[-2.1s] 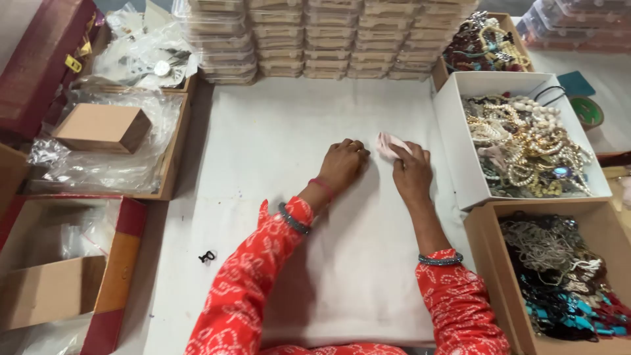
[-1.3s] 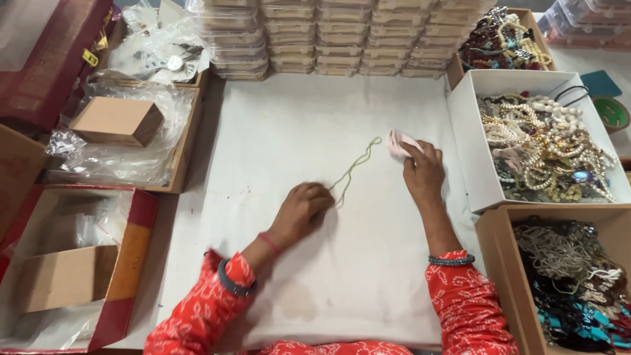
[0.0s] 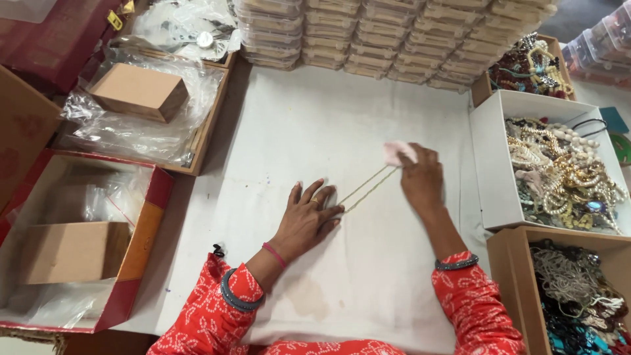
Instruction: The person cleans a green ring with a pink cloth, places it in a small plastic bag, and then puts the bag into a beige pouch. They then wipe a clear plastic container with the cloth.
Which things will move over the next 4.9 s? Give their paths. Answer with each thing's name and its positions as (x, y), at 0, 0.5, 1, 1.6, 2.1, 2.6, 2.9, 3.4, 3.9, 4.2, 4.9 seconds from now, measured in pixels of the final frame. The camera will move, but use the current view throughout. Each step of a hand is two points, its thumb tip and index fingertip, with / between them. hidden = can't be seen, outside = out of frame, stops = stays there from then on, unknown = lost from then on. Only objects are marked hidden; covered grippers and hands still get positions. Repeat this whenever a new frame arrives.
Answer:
pink cloth: (397, 153) (394, 161) (410, 161) (414, 163) (380, 188) (383, 143) (353, 201) (348, 206) (380, 183) (452, 172) (464, 194)
green beaded string: (367, 186) (363, 191) (367, 195) (380, 193) (373, 170) (367, 188) (373, 176) (376, 178) (361, 197) (373, 184) (357, 191)
left hand: (336, 223)/(341, 209) (335, 223)/(340, 211) (332, 221)/(338, 214) (386, 158)/(387, 151) (354, 243)/(358, 215) (348, 241)/(350, 223) (342, 233)/(343, 211) (339, 233)/(339, 215) (338, 229)/(342, 214) (339, 213)/(338, 209) (355, 202)/(354, 175)
right hand: (405, 169)/(396, 154) (400, 174)/(396, 166) (415, 180)/(408, 163) (418, 178)/(408, 164) (387, 198)/(372, 189) (390, 159)/(378, 145) (370, 214)/(350, 202) (366, 222)/(347, 206) (392, 193)/(388, 171) (438, 188)/(441, 173) (366, 194)/(365, 188)

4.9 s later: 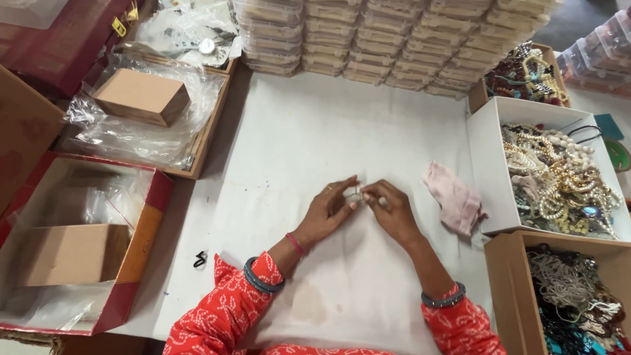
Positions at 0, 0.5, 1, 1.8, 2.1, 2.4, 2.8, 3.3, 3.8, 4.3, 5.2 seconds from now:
green beaded string: (357, 193) (362, 208) (372, 208) (360, 213) (358, 207) (354, 195) (363, 210) (347, 189) (363, 207) (352, 187) (357, 202)
left hand: (354, 204)/(354, 177) (345, 195)/(348, 198) (362, 208)/(364, 213) (356, 204)/(361, 206) (348, 197)/(355, 202) (339, 186)/(352, 179) (358, 212)/(358, 213) (340, 186)/(349, 172) (359, 208)/(361, 210) (344, 196)/(355, 181) (357, 205)/(363, 203)
right hand: (366, 196)/(365, 191) (382, 198)/(383, 191) (391, 191)/(392, 183) (369, 207)/(367, 195) (369, 202)/(367, 190) (359, 215)/(357, 206) (367, 210)/(366, 198) (363, 216)/(359, 207) (370, 205)/(371, 195) (368, 210)/(364, 199) (361, 213)/(361, 187)

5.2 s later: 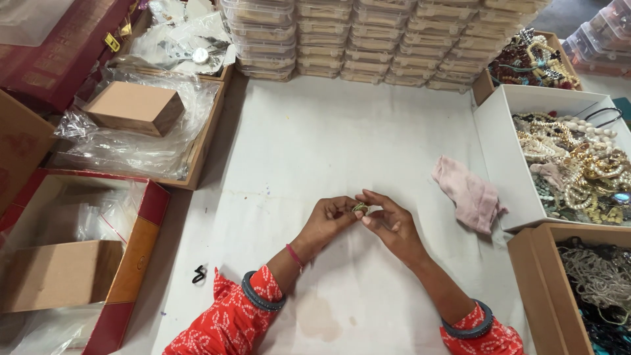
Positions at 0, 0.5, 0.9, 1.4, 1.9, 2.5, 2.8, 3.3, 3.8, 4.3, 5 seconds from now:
green beaded string: (360, 208) (360, 208) (361, 211) (367, 209) (362, 209) (361, 187) stops
left hand: (360, 210)/(366, 208) (360, 213)/(363, 211) (359, 218)/(363, 212) (361, 213)/(357, 211) (353, 210)/(353, 200) (341, 199)/(337, 184) (339, 204)/(337, 187) (90, 249)/(73, 217) (97, 206)/(101, 200) (106, 210)/(107, 199) (111, 154)/(118, 155)
right hand: (364, 218)/(363, 192) (364, 219)/(363, 197) (363, 218)/(360, 200) (370, 210)/(371, 205) (369, 209)/(369, 200) (370, 184)/(370, 173) (373, 166)/(372, 159) (358, 169)/(361, 165) (361, 170)/(360, 163) (361, 168)/(360, 162) (362, 167)/(362, 158)

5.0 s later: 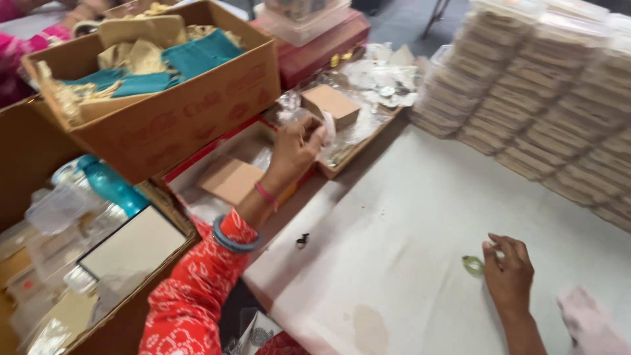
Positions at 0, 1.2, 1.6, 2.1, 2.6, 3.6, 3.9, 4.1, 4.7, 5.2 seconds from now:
small clear plastic bag: (326, 130) (445, 253) (441, 263) (441, 262) (442, 262) (444, 256) (438, 263) (437, 260) (442, 255) (437, 260)
left hand: (325, 129)/(325, 132) (435, 239)/(435, 213) (447, 287)/(454, 230) (449, 287)/(452, 229) (444, 280)/(452, 229) (446, 279)/(447, 247) (441, 263)/(428, 263) (436, 259)/(425, 262) (436, 265)/(443, 249) (442, 289)/(452, 229)
right hand: (485, 244)/(489, 237) (458, 265)/(456, 258) (450, 266)/(452, 265) (449, 264)/(453, 268) (456, 266)/(452, 256) (447, 264)/(451, 267) (437, 265)/(445, 268) (439, 266)/(444, 267) (441, 270)/(442, 257) (442, 272)/(438, 257)

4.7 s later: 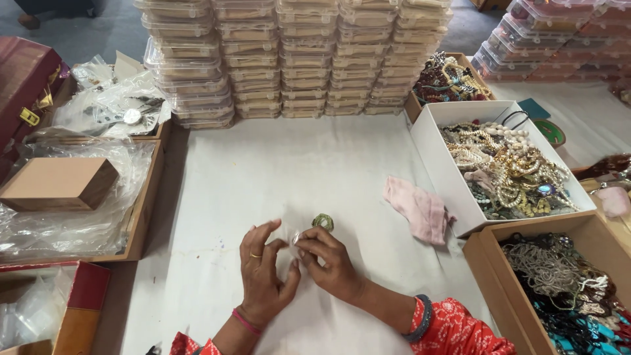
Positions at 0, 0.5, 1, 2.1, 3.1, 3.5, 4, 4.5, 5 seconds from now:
green beaded string: (322, 223) (322, 223) (322, 223) (322, 223) (320, 225) (324, 222) (314, 231) (296, 242) (296, 237)
left hand: (293, 261)/(286, 244) (315, 268)/(284, 216) (308, 257)/(287, 220) (308, 257)/(283, 218) (312, 262)/(291, 221) (312, 261)/(291, 219) (312, 263)/(291, 220) (313, 262)/(293, 221) (309, 256)/(287, 214)
right hand: (303, 254)/(295, 244) (307, 253)/(295, 244) (304, 254)/(298, 239) (333, 212)/(329, 204) (328, 220)/(326, 217) (332, 218)/(327, 207) (325, 223)/(317, 209) (301, 242)/(293, 221) (305, 230)/(303, 217)

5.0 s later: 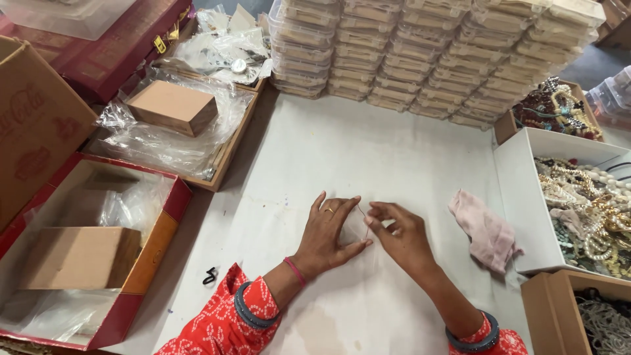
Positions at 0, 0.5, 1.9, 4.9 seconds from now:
small clear plastic bag: (355, 227) (370, 212) (355, 246) (357, 254)
left hand: (368, 242)/(359, 196) (337, 203)/(332, 178) (351, 224)/(349, 199) outside
right hand: (369, 217)/(370, 204) (394, 202)/(385, 202) (375, 223)/(374, 195) unknown

